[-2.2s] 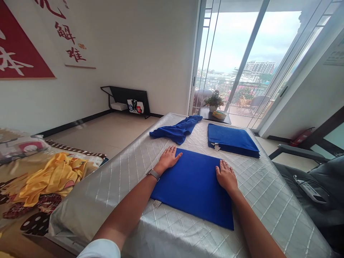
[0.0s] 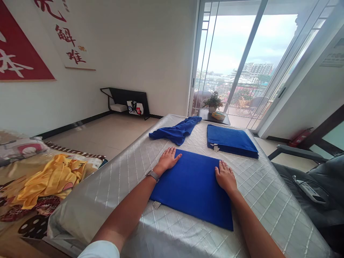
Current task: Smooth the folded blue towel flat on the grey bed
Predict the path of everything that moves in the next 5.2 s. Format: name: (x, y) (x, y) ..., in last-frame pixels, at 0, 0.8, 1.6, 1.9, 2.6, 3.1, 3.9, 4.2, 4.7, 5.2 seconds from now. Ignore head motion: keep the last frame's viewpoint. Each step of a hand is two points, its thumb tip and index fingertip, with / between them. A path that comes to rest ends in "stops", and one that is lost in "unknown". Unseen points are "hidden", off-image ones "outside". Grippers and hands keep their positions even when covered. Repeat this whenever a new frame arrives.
left hand: (181, 154)/(175, 148) (181, 154)/(175, 148) (181, 155)/(175, 148) (181, 155)/(175, 148) (181, 155)/(175, 148) (185, 155)/(178, 149) (204, 163)/(199, 155) (182, 155)/(176, 149) stops

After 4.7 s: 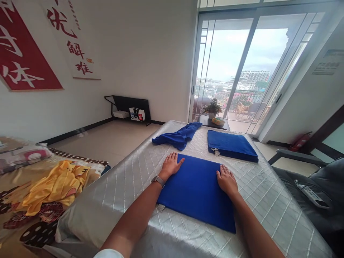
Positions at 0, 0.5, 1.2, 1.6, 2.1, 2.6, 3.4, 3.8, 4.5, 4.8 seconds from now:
left hand: (184, 159)/(177, 153) (184, 159)/(177, 153) (181, 158)/(174, 152) (216, 184)/(214, 172) (204, 176)/(200, 166) (182, 169)/(177, 161) (181, 168)/(176, 160) (205, 186)/(203, 173) (205, 181)/(201, 169) (183, 172)/(177, 163)

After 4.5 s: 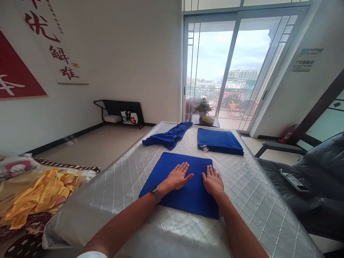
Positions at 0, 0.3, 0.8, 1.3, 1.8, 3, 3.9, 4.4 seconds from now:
left hand: (192, 175)/(190, 165) (172, 169)/(167, 161) (171, 169)/(166, 161) (170, 168)/(166, 161) (170, 169)/(166, 161) (185, 183)/(184, 171) (170, 182)/(168, 170) (187, 191)/(187, 176)

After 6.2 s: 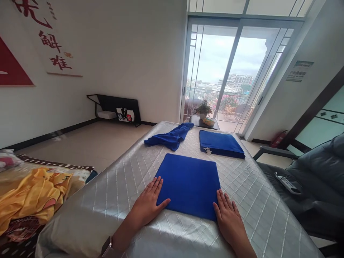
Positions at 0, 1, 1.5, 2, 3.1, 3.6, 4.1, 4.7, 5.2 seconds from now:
left hand: (168, 200)/(163, 179) (167, 203)/(163, 179) (170, 193)/(166, 177) (222, 194)/(219, 178) (194, 173)/(189, 164) (174, 163)/(166, 157) (175, 163)/(167, 157) (174, 163)/(167, 157) (195, 170)/(193, 162)
right hand: (215, 206)/(217, 192) (208, 183)/(213, 174) (208, 183)/(213, 175) (212, 189)/(211, 176) (211, 184)/(213, 175) (211, 183)/(212, 175) (210, 174)/(211, 169) (209, 168)/(212, 162) (208, 168)/(212, 162)

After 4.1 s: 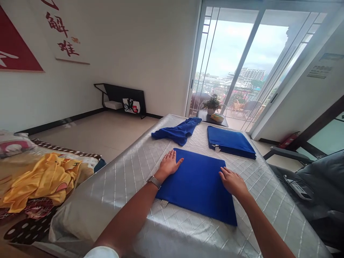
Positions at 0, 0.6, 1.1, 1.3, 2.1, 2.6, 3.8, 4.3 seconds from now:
left hand: (183, 158)/(175, 151) (182, 159)/(175, 152) (204, 168)/(202, 159) (228, 172)/(225, 162) (209, 161)/(203, 153) (187, 153)/(181, 148) (182, 152)/(176, 146) (230, 176)/(228, 166)
right hand: (220, 173)/(221, 168) (218, 166)/(221, 161) (218, 166)/(221, 161) (218, 168)/(220, 161) (218, 166)/(221, 161) (218, 166)/(221, 160) (217, 169)/(221, 163) (219, 175)/(219, 164)

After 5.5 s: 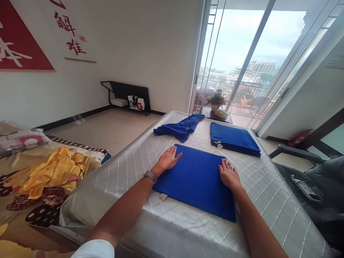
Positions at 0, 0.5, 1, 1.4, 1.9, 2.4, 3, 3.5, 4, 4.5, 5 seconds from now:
left hand: (181, 154)/(176, 148) (181, 154)/(176, 148) (184, 156)/(178, 146) (214, 185)/(214, 170) (228, 187)/(224, 172) (188, 174)/(184, 161) (180, 170)/(176, 159) (181, 171)/(177, 159) (212, 197)/(212, 177) (214, 201)/(214, 181) (173, 188)/(171, 170)
right hand: (220, 166)/(223, 160) (221, 172)/(224, 164) (219, 180)/(223, 171) (219, 181)/(223, 172) (220, 183)/(222, 172) (219, 181)/(223, 172) (220, 184)/(223, 173) (219, 202)/(224, 189) stops

